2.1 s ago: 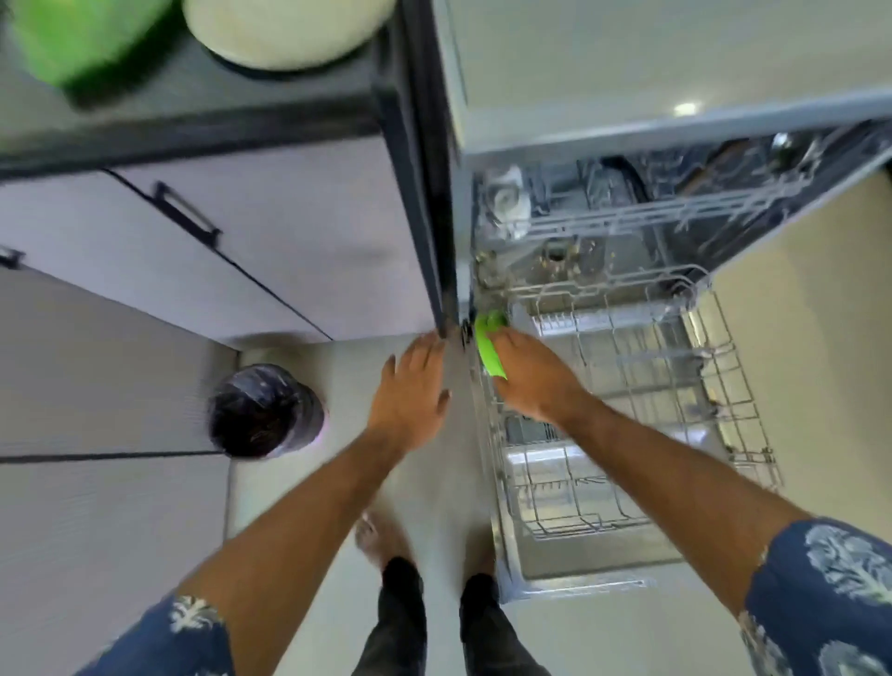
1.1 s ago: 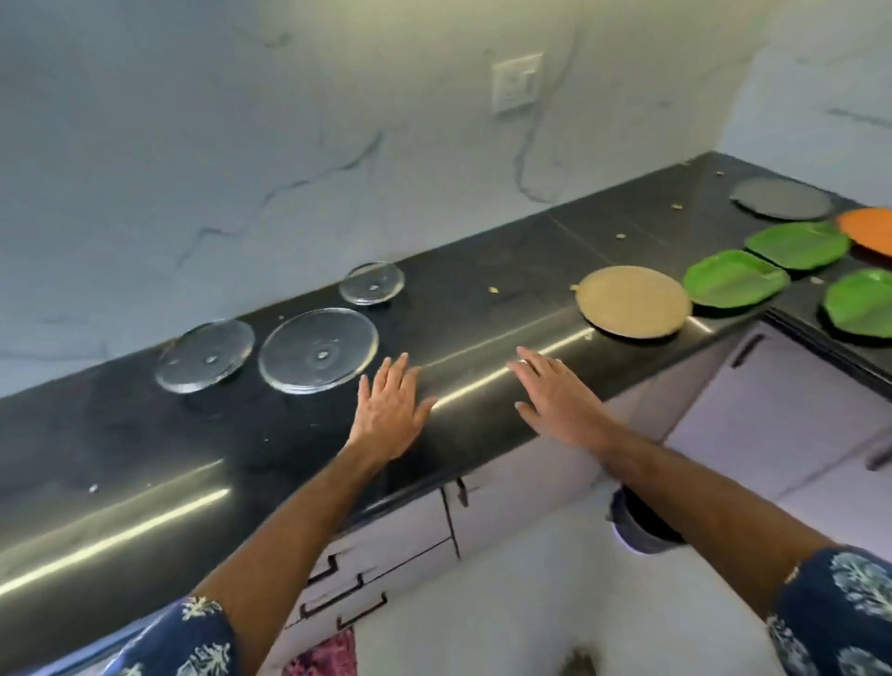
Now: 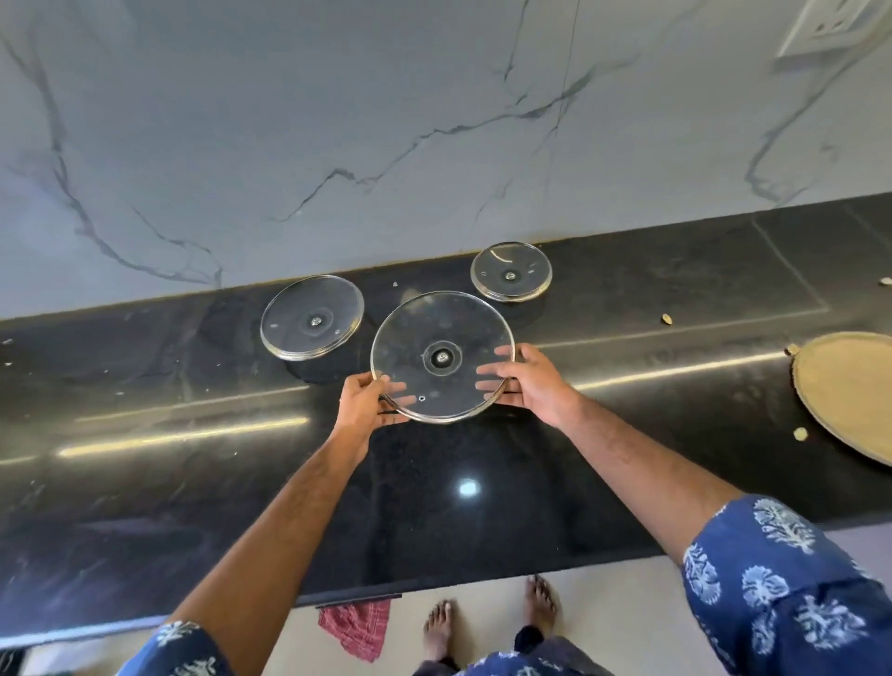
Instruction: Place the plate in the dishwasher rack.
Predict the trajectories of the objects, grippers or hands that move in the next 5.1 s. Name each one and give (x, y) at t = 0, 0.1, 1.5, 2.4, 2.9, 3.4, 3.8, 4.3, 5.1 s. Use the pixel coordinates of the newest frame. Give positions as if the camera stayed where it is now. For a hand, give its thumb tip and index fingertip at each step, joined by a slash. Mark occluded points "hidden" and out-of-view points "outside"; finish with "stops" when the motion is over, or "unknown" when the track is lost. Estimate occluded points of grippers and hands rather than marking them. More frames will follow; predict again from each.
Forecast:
large glass lid: (443, 357) (457, 360) outside outside outside outside outside outside outside
left hand: (386, 379)/(383, 379) (395, 372)/(392, 375) outside outside outside outside outside outside outside
right hand: (497, 374)/(496, 356) (515, 394)/(513, 368) outside outside outside outside outside outside outside

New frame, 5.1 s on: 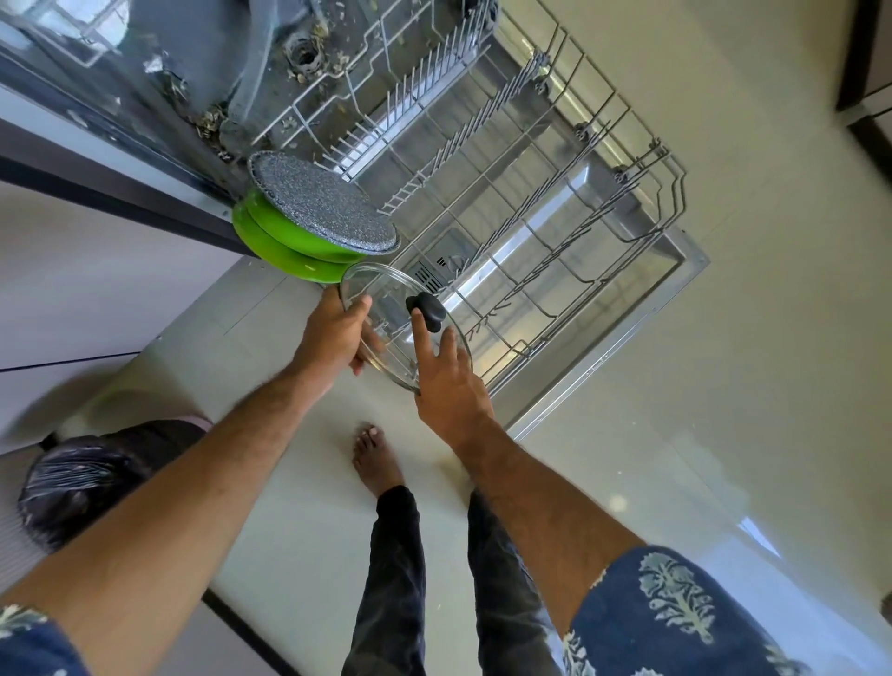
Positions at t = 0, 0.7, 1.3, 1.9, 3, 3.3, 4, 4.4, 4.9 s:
large glass lid: (404, 326) (403, 325) (399, 325) (403, 324) (408, 332) (408, 333) (403, 323) (407, 325) (427, 340)
left hand: (368, 295)/(366, 298) (374, 308)/(356, 298) (384, 320)/(362, 316) (386, 319)/(366, 309) (404, 339)/(380, 341) (408, 347)/(383, 346) (406, 341)/(385, 341) (415, 345)/(390, 341) (427, 342)/(406, 334)
right hand: (432, 386)/(422, 312) (438, 380)/(425, 311) (458, 376)/(422, 314) (446, 388)/(430, 325) (480, 386)/(461, 327) (456, 387)/(465, 330) (452, 389)/(464, 344) (445, 397)/(462, 350) (479, 405)/(483, 343)

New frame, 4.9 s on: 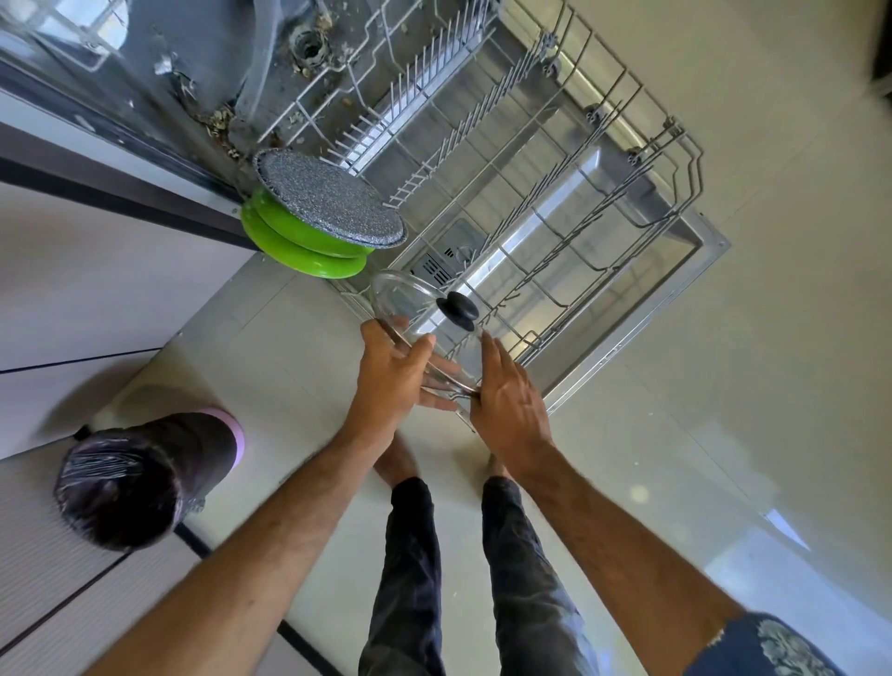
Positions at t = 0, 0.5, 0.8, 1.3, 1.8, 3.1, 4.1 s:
large glass lid: (431, 333) (415, 319) stops
left hand: (430, 335)/(410, 328) (424, 320)/(414, 314) (419, 335)/(395, 329) (419, 338)/(390, 334) (369, 332)/(360, 326) unknown
right hand: (486, 397)/(489, 335) (473, 377)/(471, 321) (473, 379)/(468, 321) (484, 368)/(470, 310) (479, 389)/(481, 325) unknown

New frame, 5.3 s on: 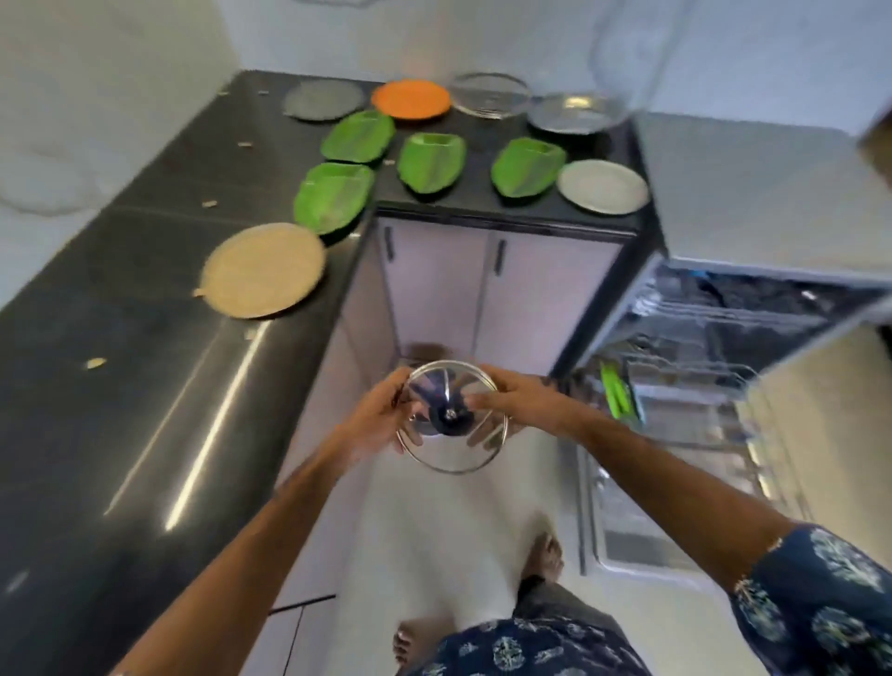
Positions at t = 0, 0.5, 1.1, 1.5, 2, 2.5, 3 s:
small glass lid: (450, 415) (678, 432) (694, 459) (671, 459) (669, 458) (668, 460) (690, 453)
left hand: (426, 404)/(427, 395) (650, 408)/(654, 397) (635, 429)/(640, 416) (633, 434)/(636, 420) (633, 434)/(636, 420) (632, 440)/(638, 426) (648, 429)/(648, 413)
right hand: (466, 403)/(457, 387) (702, 448)/(686, 425) (700, 476)/(702, 461) (679, 476)/(683, 461) (675, 480)/(678, 461) (672, 481)/(679, 460) (686, 467)/(704, 447)

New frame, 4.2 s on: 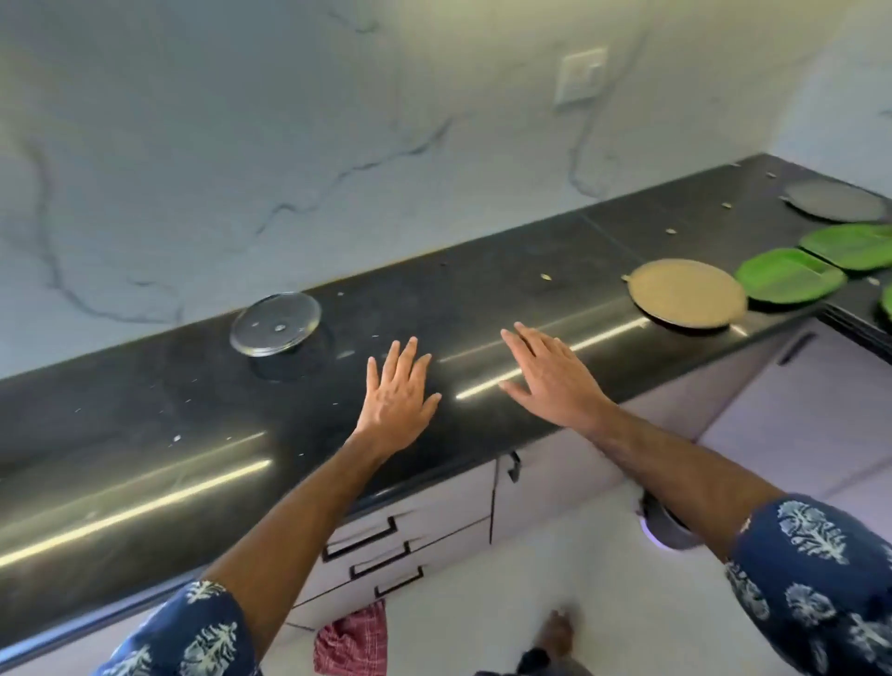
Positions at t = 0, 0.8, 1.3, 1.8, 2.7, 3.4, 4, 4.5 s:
medium glass lid: (276, 323) (276, 323) (282, 330) (412, 376) outside outside outside outside
left hand: (435, 393)/(423, 354) (244, 369)/(224, 359) (230, 347)/(212, 346) (398, 346)/(405, 347) outside outside outside outside
right hand: (504, 387)/(511, 334) (298, 320)/(318, 327) (305, 337)/(320, 318) (452, 417)/(454, 388) outside outside outside outside

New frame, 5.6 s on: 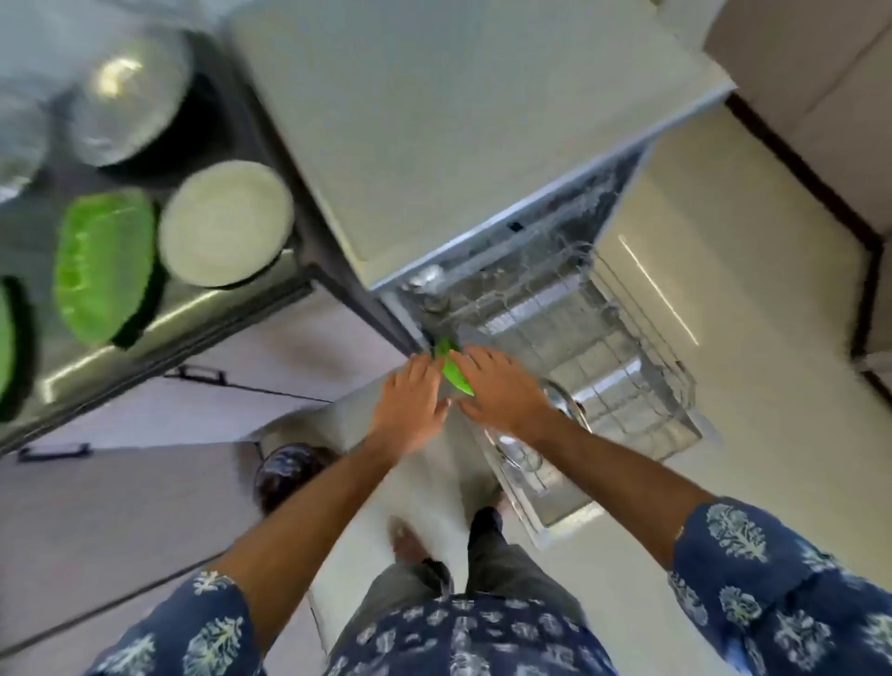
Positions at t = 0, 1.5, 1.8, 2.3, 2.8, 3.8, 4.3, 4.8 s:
tan speckled plate: hidden outside outside outside (365, 480) (497, 327) (493, 337) (489, 339)
left hand: (447, 399)/(438, 356) outside outside outside (269, 462)/(286, 440) (464, 361)/(466, 337) (460, 360)/(458, 336) (458, 363)/(456, 337)
right hand: (456, 400)/(454, 349) outside outside outside (360, 527)/(368, 494) (518, 344)/(507, 326) (507, 356)/(502, 333) (504, 366)/(501, 335)

